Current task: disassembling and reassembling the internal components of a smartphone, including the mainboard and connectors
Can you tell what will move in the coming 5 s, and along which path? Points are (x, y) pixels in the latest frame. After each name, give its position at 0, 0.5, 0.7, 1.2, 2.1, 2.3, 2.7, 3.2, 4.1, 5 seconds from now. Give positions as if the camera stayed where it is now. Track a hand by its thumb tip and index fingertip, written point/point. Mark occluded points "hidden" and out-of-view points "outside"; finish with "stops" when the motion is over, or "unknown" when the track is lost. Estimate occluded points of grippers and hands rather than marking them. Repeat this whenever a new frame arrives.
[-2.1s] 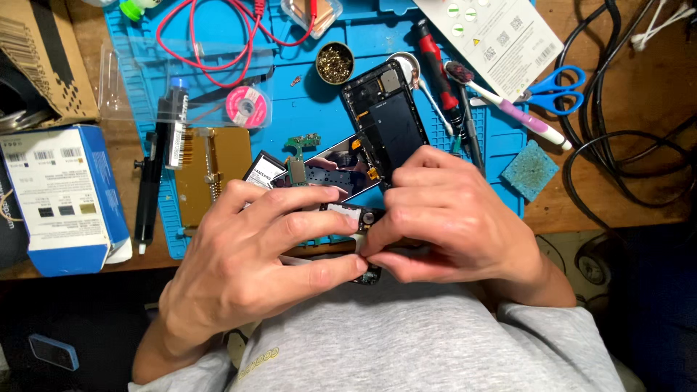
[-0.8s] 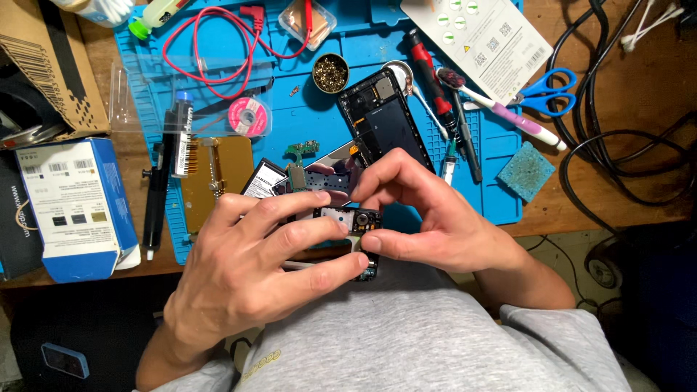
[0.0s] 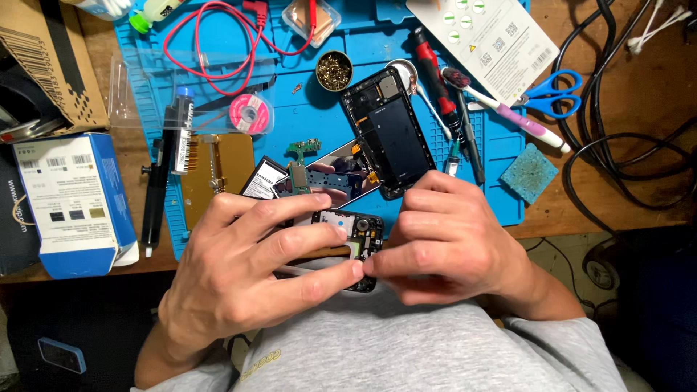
smartphone midframe with rectangular cutout: (311, 255) (314, 253) (313, 253) (306, 260) (322, 255) (316, 212) (340, 205) (342, 202) (337, 197) (339, 189)
left hand: (346, 262)/(361, 268) (347, 260)/(360, 268) (346, 261)/(361, 267) (339, 286)/(354, 278) (347, 284)/(361, 293) (338, 258)/(348, 275) (306, 254)/(334, 263) (323, 261)/(326, 275) (304, 242)/(330, 269) (321, 248)/(321, 264)
right hand: (384, 286)/(367, 260) (370, 254)/(369, 248) (369, 243)/(364, 246) (366, 269)/(365, 251) (371, 264)/(377, 266) (375, 258)/(368, 258) (365, 252)/(361, 257) (359, 257)/(354, 260) (367, 239)/(358, 251) (362, 241)/(355, 248)

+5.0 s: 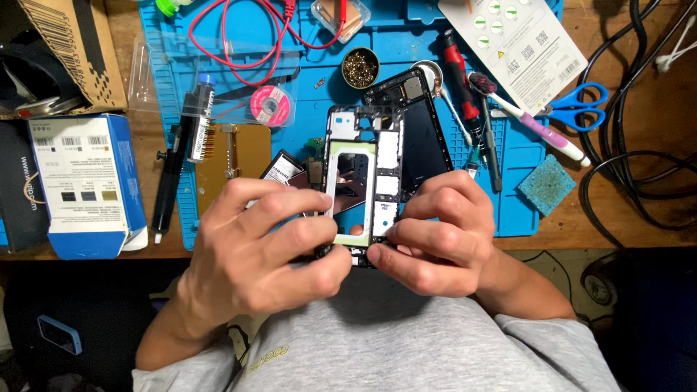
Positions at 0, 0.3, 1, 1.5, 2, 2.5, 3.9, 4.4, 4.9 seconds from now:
smartphone midframe with rectangular cutout: (362, 187) (360, 189) (364, 189) (365, 188) (364, 196) (371, 242) (368, 281) (375, 266) (380, 263)
left hand: (342, 246)/(339, 263) (348, 243)/(342, 261) (342, 249)/(350, 256) (328, 250)/(339, 259) (321, 238)/(332, 249) (309, 251)/(305, 254) (304, 284)/(379, 167) (325, 254)/(395, 169) (335, 256)/(399, 164)
right hand: (381, 241)/(374, 249) (383, 240)/(373, 251) (381, 247)/(374, 259) (377, 244)/(374, 257) (378, 243)/(364, 249) (379, 299)/(378, 200) (377, 236)/(382, 227) (375, 229)/(378, 215) (387, 205)/(388, 220)

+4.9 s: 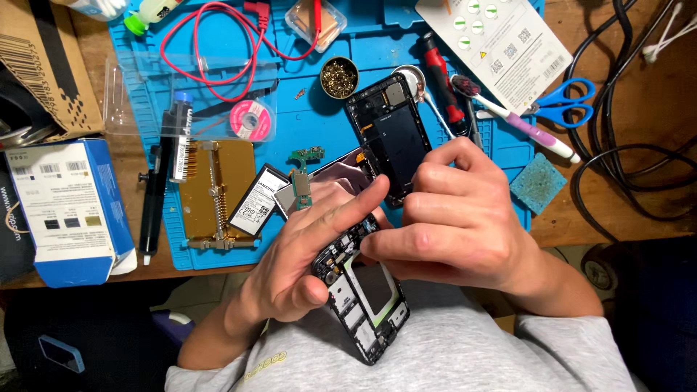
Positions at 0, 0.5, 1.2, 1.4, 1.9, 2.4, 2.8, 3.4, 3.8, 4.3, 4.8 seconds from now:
smartphone midframe with rectangular cutout: (363, 289) (367, 291) (369, 288) (368, 284) (338, 246) (330, 241) (331, 204) (336, 204) (343, 206) (339, 205) (342, 210)
left hand: (311, 291)/(380, 181) (320, 290)/(388, 182) (331, 284)/(374, 164) (345, 270)/(380, 179) (343, 226)/(350, 125) (351, 220)/(382, 136) (391, 240)/(368, 137) (379, 236)/(353, 212) (382, 232)/(362, 220) (375, 228)/(366, 211) (375, 215)/(390, 217)
right hand: (368, 226)/(370, 241) (387, 250)/(368, 243) (384, 262)/(372, 243) (373, 251)/(363, 236) (386, 231)/(380, 190) (375, 228)/(369, 201) (386, 201)/(390, 166) (379, 205)/(382, 179) (380, 204)/(390, 191) (377, 207)/(382, 187) (380, 218)/(384, 194)

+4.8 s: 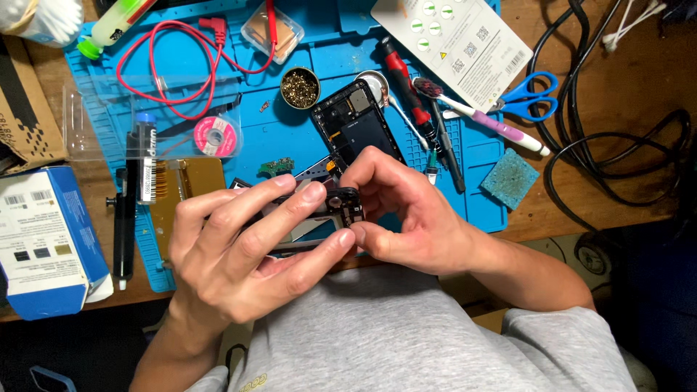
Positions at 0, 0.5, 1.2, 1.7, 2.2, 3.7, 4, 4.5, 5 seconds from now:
smartphone midframe with rectangular cutout: (305, 226) (300, 225) (298, 226) (292, 224) (294, 226) (289, 235) (286, 237) (285, 234) (278, 228)
left hand: (338, 230)/(352, 231) (343, 228)/(354, 228) (339, 248)/(341, 230) (340, 257)/(319, 239) (344, 251)/(324, 232) (332, 265)/(329, 238) (334, 266)/(326, 241) (328, 265)/(311, 251) (326, 258)/(310, 234)
right hand: (345, 231)/(349, 207) (343, 236)/(348, 203) (348, 231)/(349, 211) (343, 233)/(347, 207) (343, 222)/(349, 205) (344, 239)/(351, 223) (340, 233)/(356, 218) (341, 230)/(335, 186) (338, 229)/(325, 165)

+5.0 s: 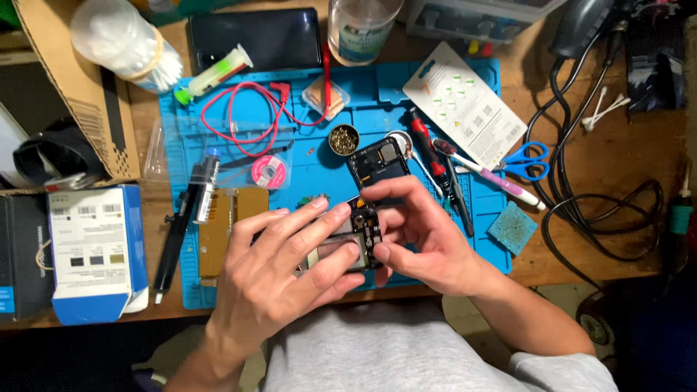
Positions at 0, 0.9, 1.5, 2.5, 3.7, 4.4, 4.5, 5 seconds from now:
smartphone midframe with rectangular cutout: (327, 244) (338, 239) (342, 242) (343, 246) (350, 247) stops
left hand: (365, 271)/(357, 248) (359, 245)/(369, 247) (359, 246)/(367, 248) (375, 259)/(375, 249) (380, 260)/(377, 260) (370, 254)/(375, 258) (373, 256)/(375, 259) (383, 266)/(381, 260)
right hand: (375, 249)/(365, 198) (376, 245)/(370, 215) (378, 244)/(387, 235) (380, 252)/(390, 240) (395, 250)/(391, 228) (388, 256)/(385, 228) (388, 254)/(385, 227) (392, 250)/(387, 227)

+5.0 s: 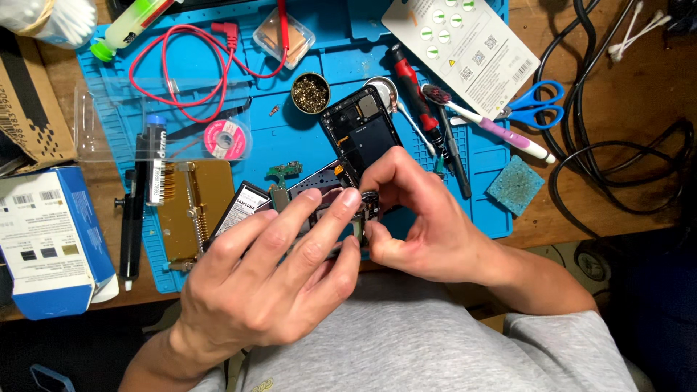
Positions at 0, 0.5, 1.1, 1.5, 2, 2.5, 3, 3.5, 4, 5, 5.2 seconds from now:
smartphone midframe with rectangular cutout: (318, 229) (313, 231) (314, 232) (313, 228) (309, 225) (316, 219) (306, 224) (302, 221) (313, 225) (320, 233) (322, 237)
left hand: (355, 252)/(354, 243) (343, 232)/(351, 239) (339, 240)/(352, 239) (338, 233)/(353, 231) (347, 253)/(321, 247) (338, 225)/(342, 234) (340, 230)/(347, 235) (325, 218)/(340, 236) (343, 234)/(356, 238) (359, 252)/(362, 238) (342, 249)/(363, 241)
right hand: (374, 223)/(366, 197) (358, 227)/(361, 198) (362, 231)/(359, 199) (361, 240)/(347, 191) (348, 228)/(367, 217) (358, 220)/(373, 214) (356, 250)/(368, 225) (357, 222)/(397, 196) (365, 237)/(349, 187) (366, 234)/(373, 209) (369, 242)/(379, 215)

